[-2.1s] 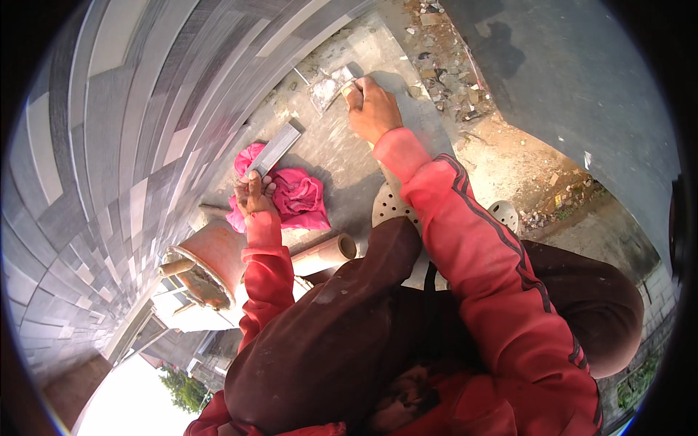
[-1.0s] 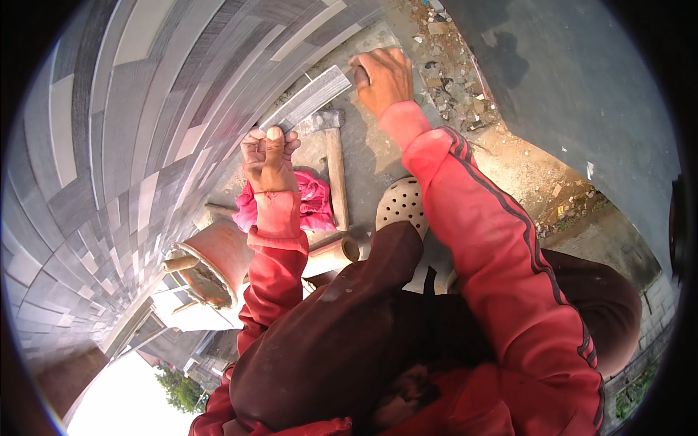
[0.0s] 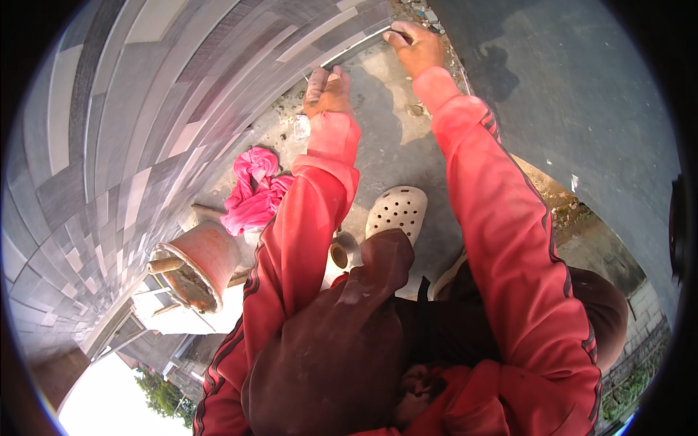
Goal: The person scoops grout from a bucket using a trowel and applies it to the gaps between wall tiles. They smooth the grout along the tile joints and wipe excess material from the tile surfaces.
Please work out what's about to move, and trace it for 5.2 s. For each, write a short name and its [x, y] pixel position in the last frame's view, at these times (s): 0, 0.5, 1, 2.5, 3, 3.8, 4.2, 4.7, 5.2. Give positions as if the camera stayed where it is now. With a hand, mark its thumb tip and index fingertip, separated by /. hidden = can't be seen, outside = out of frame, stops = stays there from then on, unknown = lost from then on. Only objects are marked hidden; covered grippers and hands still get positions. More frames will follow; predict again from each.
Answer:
grey tile strip: [354, 47] [349, 45] [354, 46] [353, 49] [348, 124] [291, 148] [315, 139] [324, 147] [312, 168]
left hand: [333, 73]/[321, 68] [319, 73]/[313, 66] [327, 73]/[314, 67] [334, 77]/[320, 70] [306, 150]/[304, 150] [262, 173]/[263, 176] [287, 165]/[288, 164] [312, 147]/[324, 143] [305, 173]/[303, 159]
right hand: [384, 34]/[393, 25] [377, 30]/[385, 25] [387, 28]/[387, 22] [392, 32]/[393, 26] [379, 54]/[376, 35] [337, 88]/[327, 74] [345, 104]/[340, 107] [327, 133]/[323, 114] [316, 151]/[316, 138]

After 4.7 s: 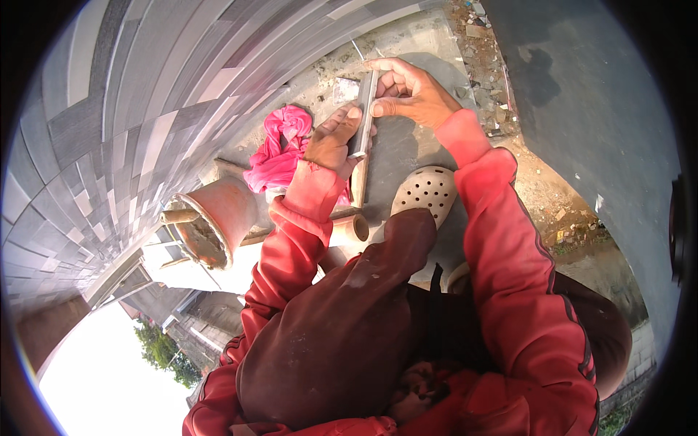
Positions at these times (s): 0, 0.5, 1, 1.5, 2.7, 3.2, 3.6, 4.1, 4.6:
grey tile strip: [365, 112] [349, 132] [339, 119] [411, 70] [407, 18] [404, 21] [401, 21] [403, 21] [407, 20]
left hand: [353, 110]/[366, 109] [342, 136]/[341, 123] [344, 127]/[328, 116] [376, 93]/[367, 76] [388, 43]/[369, 35] [385, 47]/[365, 35] stops
right hand: [371, 98]/[369, 79] [356, 115]/[357, 103] [379, 135]/[376, 129] [444, 57]/[437, 53] [438, 10]/[444, 4] [439, 9]/[445, 3] [436, 6]/[442, 3] [439, 6]/[443, 3] [443, 7]/[444, 4]

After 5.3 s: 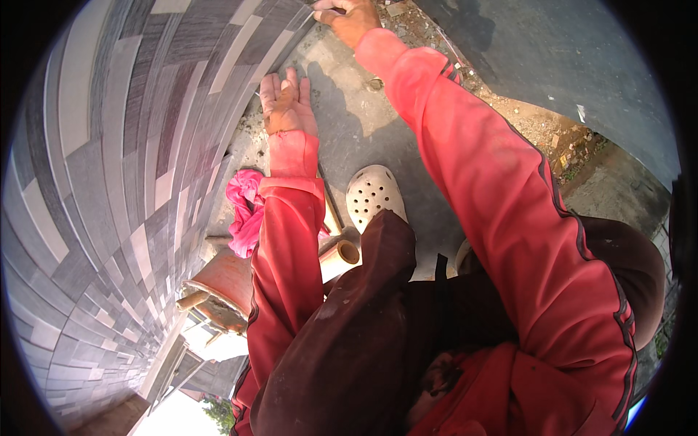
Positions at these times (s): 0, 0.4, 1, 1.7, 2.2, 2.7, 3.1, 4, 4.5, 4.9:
grey tile strip: [292, 45] [293, 43] [292, 46] [292, 45] [295, 45] [280, 49] [287, 46] [333, 104] [315, 63] [304, 44]
left hand: [289, 85]/[267, 77] [289, 85]/[266, 77] [284, 84]/[267, 75] [280, 83]/[268, 76] [282, 83]/[269, 76] [276, 87]/[262, 80] [279, 85]/[265, 79] [305, 84]/[300, 76] [290, 86]/[277, 80] [292, 76]/[279, 74]
right hand: [317, 14]/[317, 8] [317, 13]/[315, 7] [318, 13]/[317, 6] [319, 12]/[317, 6] [328, 12]/[315, 9] [319, 15]/[308, 12] [320, 15]/[312, 9] [313, 58]/[312, 56] [336, 58]/[337, 50] [321, 24]/[320, 9]

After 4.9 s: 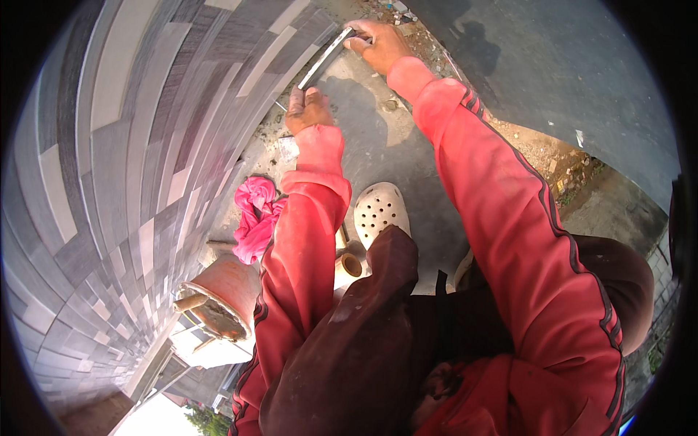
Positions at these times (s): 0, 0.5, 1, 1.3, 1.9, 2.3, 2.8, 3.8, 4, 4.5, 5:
grey tile strip: [326, 59] [319, 59] [316, 58] [308, 61] [315, 59] stops
left hand: [312, 89]/[298, 86] [312, 86]/[297, 83] [312, 89]/[292, 83] [308, 90]/[285, 88] [308, 91]/[296, 91] [307, 91]/[292, 92] [301, 88]/[292, 91] [304, 90]/[289, 85] [304, 94]/[286, 87] [299, 91]/[286, 85] [297, 91]/[291, 87]
right hand: [345, 42]/[345, 26] [340, 41]/[342, 27] [342, 35]/[342, 27] [348, 32]/[342, 28] [351, 30]/[343, 26] [345, 32]/[340, 27] [346, 31]/[344, 26] stops

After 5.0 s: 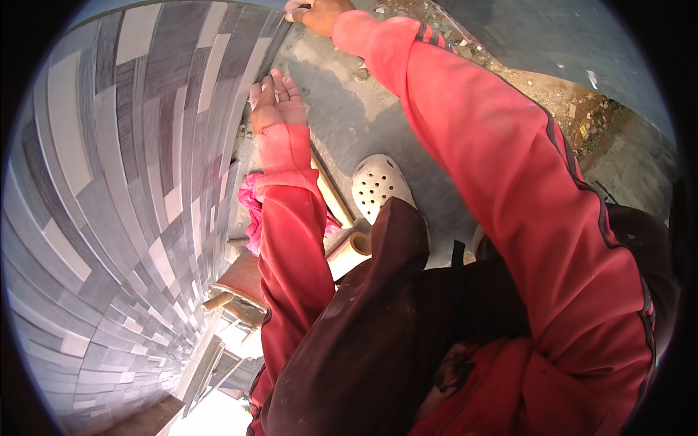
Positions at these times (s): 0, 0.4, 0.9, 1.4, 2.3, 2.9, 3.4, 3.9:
grey tile strip: [273, 50] [268, 53] [269, 54] [264, 182] [328, 300] stops
wooden-handled trowel: [228, 298] [228, 298] [228, 298] [228, 298] [228, 298] [238, 317] [247, 317] [238, 319]
left hand: [264, 87]/[258, 85] [261, 89]/[251, 86] [278, 82]/[266, 83] [252, 206]/[267, 202] [318, 311]/[315, 300] stops
right hand: [289, 11]/[285, 14] [287, 11]/[285, 13] [310, 15]/[309, 11] [264, 165]/[268, 150] [217, 308]/[204, 316] [233, 317]/[228, 309] [241, 315]/[237, 307] [215, 314]/[222, 304]

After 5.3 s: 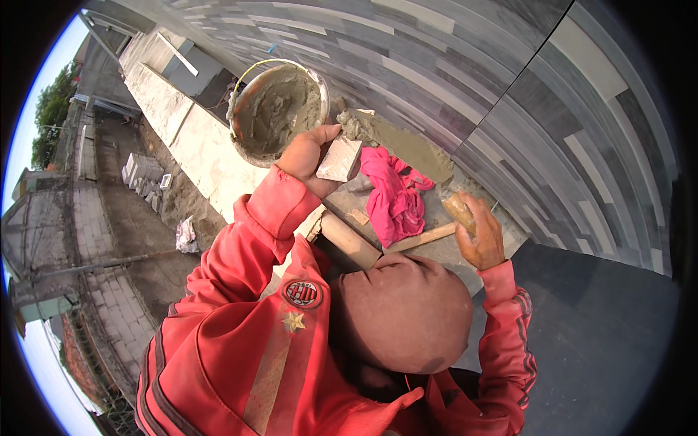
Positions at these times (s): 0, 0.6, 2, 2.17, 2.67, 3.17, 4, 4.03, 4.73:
grey tile strip: [340, 158] [353, 128] [299, 185] [278, 201] [257, 219] [233, 186] [260, 151] [263, 147] [351, 108]
wooden-handled trowel: [428, 163] [444, 160] [351, 114] [298, 117] [285, 132] [297, 118] [345, 117] [336, 110] hidden
left hand: [338, 127]/[351, 131] [338, 117]/[356, 115] [279, 176]/[303, 171] [261, 196]/[283, 189] [240, 213]/[261, 204] [218, 183]/[239, 168] [236, 148]/[258, 131] [237, 146]/[257, 128] [310, 106]/[339, 76]
right hand: [463, 225]/[464, 194] [469, 235]/[478, 203] [397, 168]/[398, 142] [339, 135]/[338, 117] [299, 131]/[305, 124] [364, 125]/[353, 114] [392, 170]/[389, 141] [384, 163]/[380, 134] [319, 110]/[320, 104]

